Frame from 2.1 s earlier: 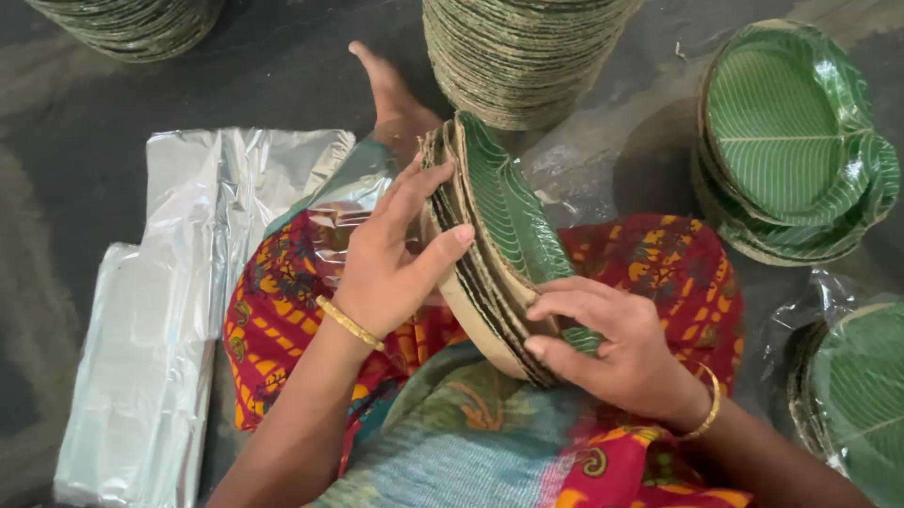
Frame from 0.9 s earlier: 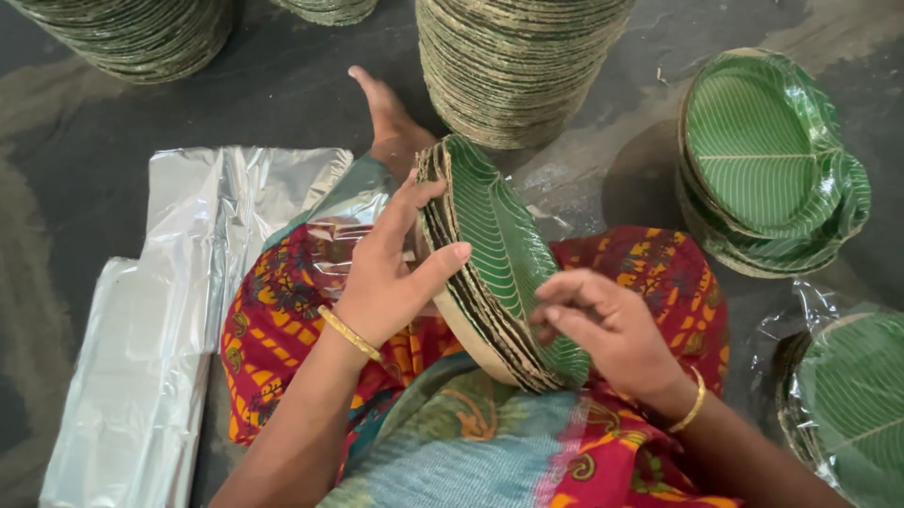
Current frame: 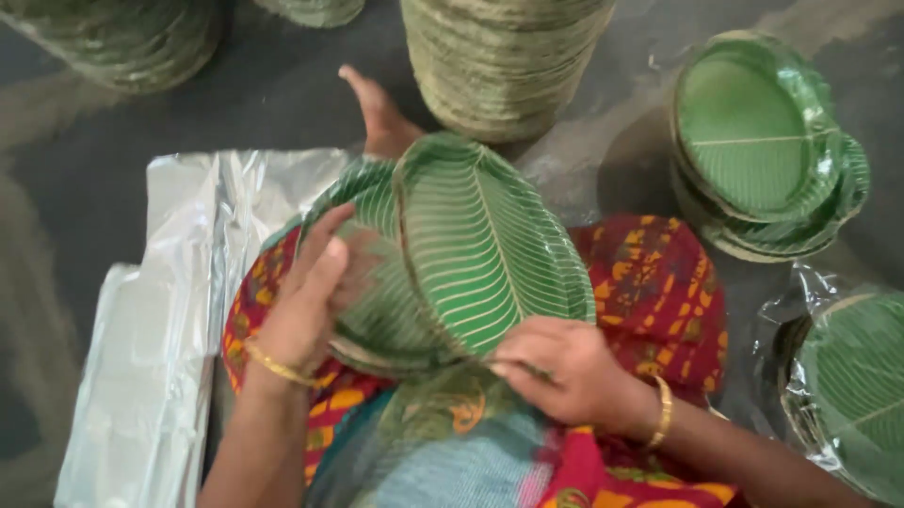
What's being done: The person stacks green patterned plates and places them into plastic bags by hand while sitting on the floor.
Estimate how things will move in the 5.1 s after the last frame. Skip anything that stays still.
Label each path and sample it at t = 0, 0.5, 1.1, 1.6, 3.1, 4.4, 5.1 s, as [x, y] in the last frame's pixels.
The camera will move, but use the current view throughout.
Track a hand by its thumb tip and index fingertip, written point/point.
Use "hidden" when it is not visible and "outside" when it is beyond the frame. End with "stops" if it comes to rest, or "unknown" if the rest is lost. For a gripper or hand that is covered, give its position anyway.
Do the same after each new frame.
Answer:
stack of green leaf-pattern plates: [374, 275] [303, 265] [303, 265] [303, 265] [303, 265] [303, 265] [411, 276]
dark green leaf-pattern plate: [494, 247] [473, 223] [472, 214] [479, 222] [307, 166] [464, 238] [420, 263]
left hand: [355, 257]/[347, 217] [360, 292]/[350, 252] [360, 297]/[350, 253] [367, 302]/[358, 264] [171, 297]/[179, 259] [309, 289]/[348, 256] [338, 291]/[294, 275]
right hand: [503, 370]/[498, 362] [612, 214]/[659, 174] [616, 185]/[655, 150] [630, 152]/[654, 124] unknown

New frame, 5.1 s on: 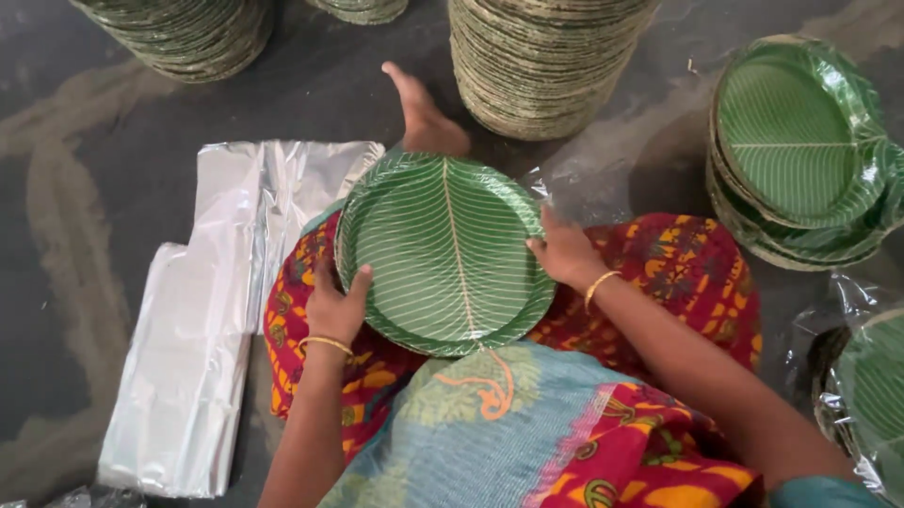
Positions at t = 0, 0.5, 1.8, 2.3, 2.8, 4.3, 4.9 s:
stack of green leaf-pattern plates: [441, 262] [434, 242] hidden [392, 263] [421, 255] [438, 255] [438, 255]
dark green leaf-pattern plate: [449, 251] [441, 235] hidden [386, 257] [416, 248] [186, 229] [203, 208]
bent light green leaf-pattern plate: [798, 134] [798, 134] [842, 150] [657, 265] [676, 261] [556, 189] [806, 144]
left hand: [368, 272]/[326, 254] [364, 260]/[342, 226] unknown
right hand: [528, 243]/[542, 203] [537, 235]/[532, 195] [757, 197]/[771, 191] [647, 402]/[634, 377] [670, 398]/[654, 364] [577, 334]/[561, 327] [781, 281]/[783, 293]

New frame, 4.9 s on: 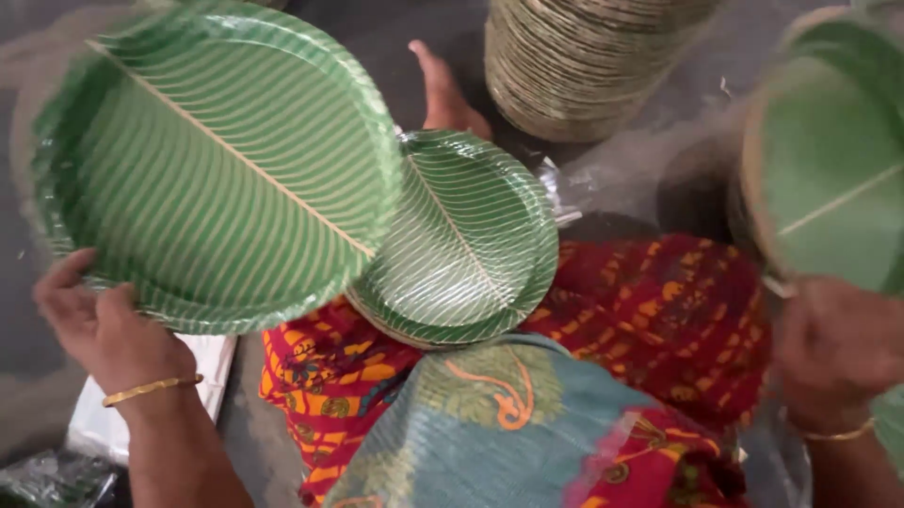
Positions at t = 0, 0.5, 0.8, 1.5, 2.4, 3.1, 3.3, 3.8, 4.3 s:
stack of green leaf-pattern plates: [455, 240] [455, 240] [455, 240] [455, 240] [455, 240] [455, 240] [455, 240] [455, 240] [432, 243]
dark green leaf-pattern plate: [219, 167] [411, 197] [416, 207] [440, 230] [440, 230] hidden hidden hidden [433, 232]
bent light green leaf-pattern plate: [840, 169] [903, 207] [881, 207] [695, 206] [564, 189] [550, 202] [547, 202] [530, 206] [796, 175]
left hand: [128, 289]/[87, 252] [314, 217]/[284, 178] [321, 232]/[306, 208] [445, 234]/[429, 192] [413, 233]/[409, 206] [391, 170]/[384, 164] [383, 185]/[378, 160] [378, 207]/[364, 169] [346, 255]/[303, 229]
right hand: [799, 306]/[799, 318] [866, 362]/[881, 359] [838, 314]/[841, 314] [664, 343]/[653, 326] [700, 237]/[732, 202] [715, 241]/[725, 233] [710, 241]/[721, 227] [690, 253]/[701, 230] [827, 249]/[837, 248]

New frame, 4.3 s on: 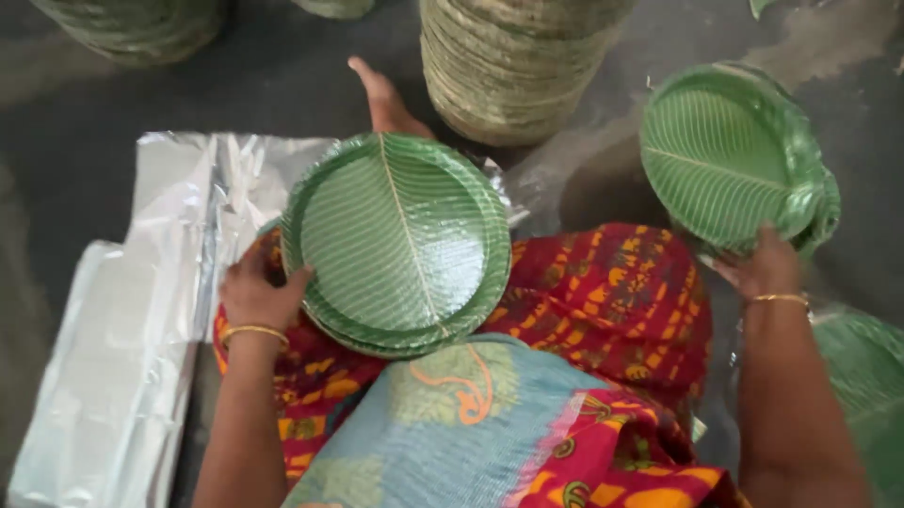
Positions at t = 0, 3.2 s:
bent light green leaf-pattern plate: [730, 158] [709, 149]
right hand: [762, 225]/[771, 222] outside

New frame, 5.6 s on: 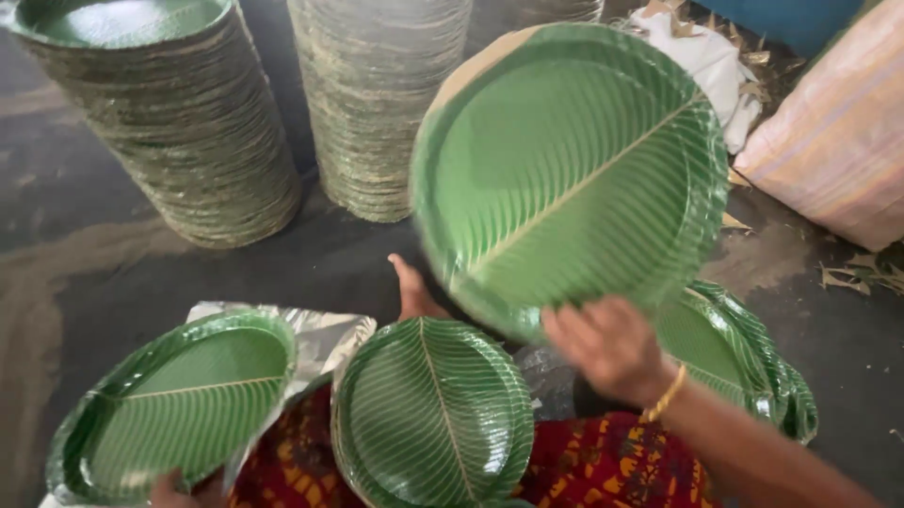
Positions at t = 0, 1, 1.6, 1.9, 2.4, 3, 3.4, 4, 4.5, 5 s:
stack of green leaf-pattern plates: [432, 416] [424, 388] [441, 384] [441, 384] [441, 384] [440, 365] [653, 434] [700, 455] [711, 477] [727, 488]
dark green leaf-pattern plate: [435, 413] [423, 387] [403, 389] hidden hidden hidden hidden hidden hidden hidden
green plate with tan rim patch: [568, 183] [613, 317] [535, 363] [449, 375] [441, 378] [443, 357] [651, 427] [700, 448] [713, 474] [730, 485]
green leaf-pattern plate: [177, 406] [139, 425] [139, 425] [139, 425] [139, 425] [139, 425] [139, 425] [142, 433] [620, 95] hidden
green leaf-pattern plate: hidden hidden [223, 301] [230, 319] [301, 286] [301, 293] stops
clear plastic bag: [544, 374] [544, 374] [544, 374] [544, 374] [544, 374] [544, 374] [544, 374] [544, 374] [544, 374] [457, 351]
left hand: [175, 494]/[157, 490] [336, 394]/[319, 387] [118, 414]/[66, 397] [151, 433]/[95, 405] [300, 360]/[257, 354] [389, 404]/[348, 357] [573, 425]/[556, 374] [207, 465]/[213, 450] [504, 175]/[538, 150] [386, 312]/[388, 300]
right hand: [561, 332]/[548, 314] [642, 451]/[625, 434] [571, 474]/[552, 459] [490, 481]/[482, 451] [541, 407]/[542, 370] [514, 389]/[527, 342] [639, 495]/[626, 447] [633, 488]/[632, 457] [619, 501]/[619, 479] outside/[636, 462]

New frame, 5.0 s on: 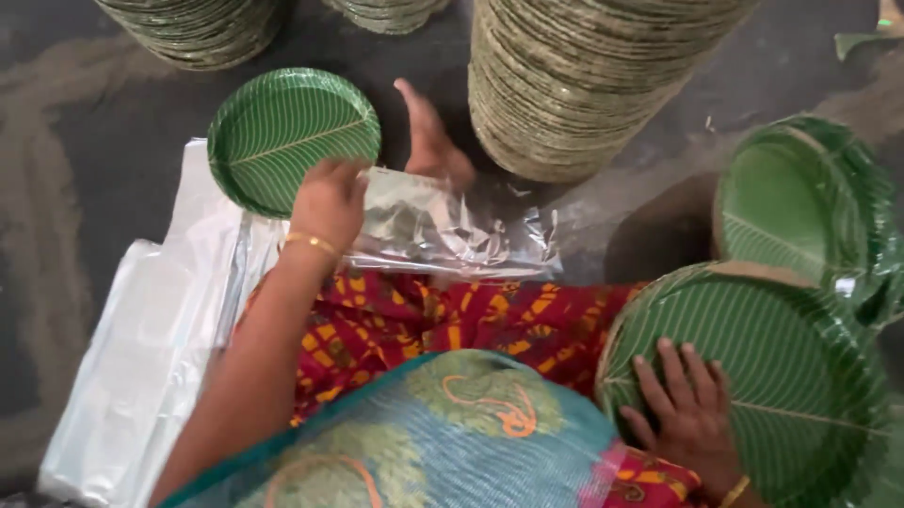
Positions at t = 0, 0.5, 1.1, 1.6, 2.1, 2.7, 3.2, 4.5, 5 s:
stack of green leaf-pattern plates: [742, 395] [706, 389] [668, 327] [699, 359] [735, 396] stops
green plate with tan rim patch: [746, 392] [708, 386] [669, 328] [701, 358] [740, 394] stops
clear plastic bag: [445, 229] [448, 246] [396, 275] [285, 365] [412, 338] [435, 338] [391, 342] [419, 314] [414, 336]
left hand: [363, 180]/[366, 166] [421, 208]/[416, 197] [437, 303]/[443, 293] [445, 337]/[446, 315] [441, 309]/[442, 309] [446, 302]/[444, 292] [410, 276]/[413, 271] [423, 291]/[388, 290] [408, 287]/[401, 278]
right hand: [626, 406]/[639, 358] [610, 404]/[619, 354] [616, 346]/[623, 322] [536, 281]/[526, 265] [517, 294]/[514, 291] [466, 299]/[453, 232] [447, 301]/[448, 297] [481, 273]/[481, 267] [475, 248]/[486, 220]

